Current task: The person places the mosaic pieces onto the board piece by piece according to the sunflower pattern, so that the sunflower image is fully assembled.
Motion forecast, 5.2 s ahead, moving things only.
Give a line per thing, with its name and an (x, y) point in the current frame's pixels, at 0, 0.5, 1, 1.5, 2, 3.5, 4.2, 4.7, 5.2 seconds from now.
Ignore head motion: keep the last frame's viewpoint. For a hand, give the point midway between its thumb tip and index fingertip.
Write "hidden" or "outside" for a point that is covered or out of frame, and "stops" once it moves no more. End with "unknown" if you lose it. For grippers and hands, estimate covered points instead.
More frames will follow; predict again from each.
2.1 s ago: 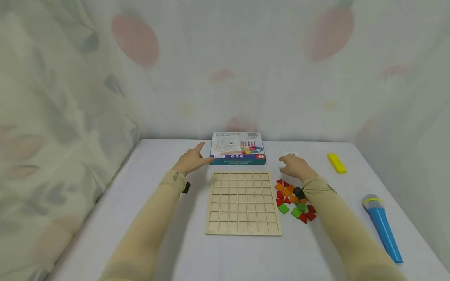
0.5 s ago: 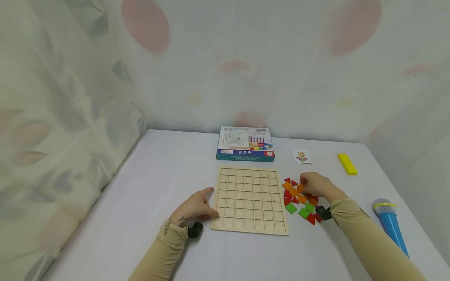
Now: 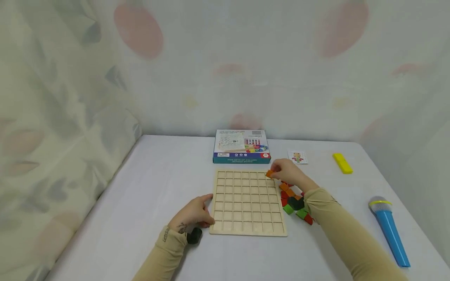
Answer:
orange square tile: (270, 173) (249, 179) (247, 182) stops
red triangle tile: (285, 181) (285, 181) (285, 181) (285, 181) (270, 165) (254, 173) (237, 182) stops
right hand: (267, 176) (246, 180) (241, 181) (241, 181) (264, 169) (250, 175) (233, 182) stops

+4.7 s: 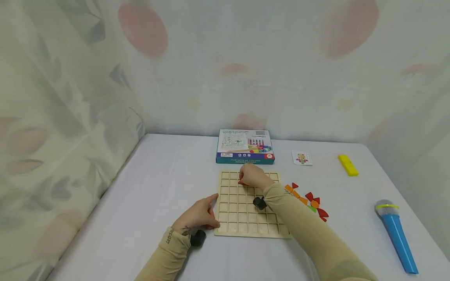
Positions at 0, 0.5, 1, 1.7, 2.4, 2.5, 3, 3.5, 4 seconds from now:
red triangle tile: hidden hidden hidden (294, 185) (294, 186) (294, 186) (276, 177) (258, 182) (257, 183)
right hand: (236, 182) (236, 182) (255, 167) (290, 186) (290, 187) (291, 188) (272, 177) (253, 182) (252, 183)

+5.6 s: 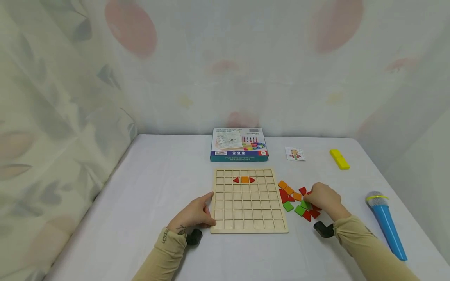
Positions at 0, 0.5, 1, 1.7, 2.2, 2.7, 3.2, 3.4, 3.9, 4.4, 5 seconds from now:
orange round tile: (307, 197) (299, 189) (257, 181) (246, 187) stops
orange square tile: (283, 184) (283, 184) (283, 184) (283, 184) (283, 184) (281, 186) (282, 186) (282, 185) (242, 183) (237, 187) (237, 188)
right hand: (306, 202) (298, 193) (253, 182) (242, 188) (247, 182) (279, 185) (278, 187) (277, 183) (239, 182) (231, 187) (230, 188)

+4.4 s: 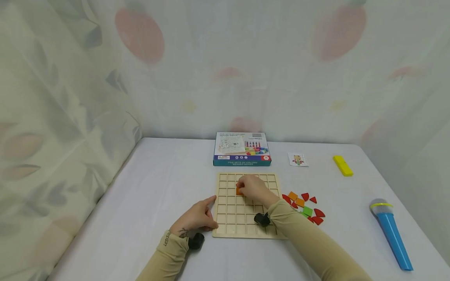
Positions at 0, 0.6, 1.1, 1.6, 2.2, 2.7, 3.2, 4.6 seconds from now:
orange square tile: (292, 196) (292, 196) (292, 196) (291, 196) (290, 194) (272, 185) (257, 192) (257, 192)
right hand: (234, 190) (233, 191) (263, 177) (288, 194) (288, 197) (268, 186) (253, 191) (261, 187)

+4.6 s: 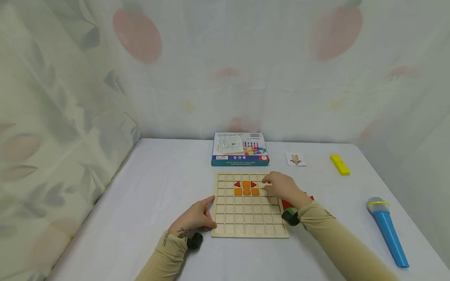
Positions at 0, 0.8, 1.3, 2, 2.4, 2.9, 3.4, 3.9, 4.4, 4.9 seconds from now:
orange square tile: hidden (299, 200) (298, 199) (264, 191) (249, 198) stops
right hand: (259, 187) (292, 202) (291, 203) (259, 193) (242, 199) (241, 199) (241, 201) (271, 183) (311, 200) (309, 202)

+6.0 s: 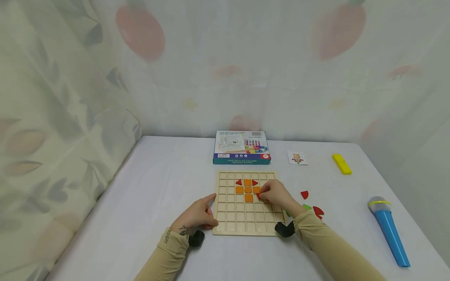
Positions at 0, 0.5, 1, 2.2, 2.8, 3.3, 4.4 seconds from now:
red triangle tile: (293, 204) (293, 204) (293, 204) (293, 204) (293, 204) (283, 192) (241, 198)
right hand: (256, 197) (253, 199) (253, 199) (291, 202) (291, 206) (280, 193) (236, 199)

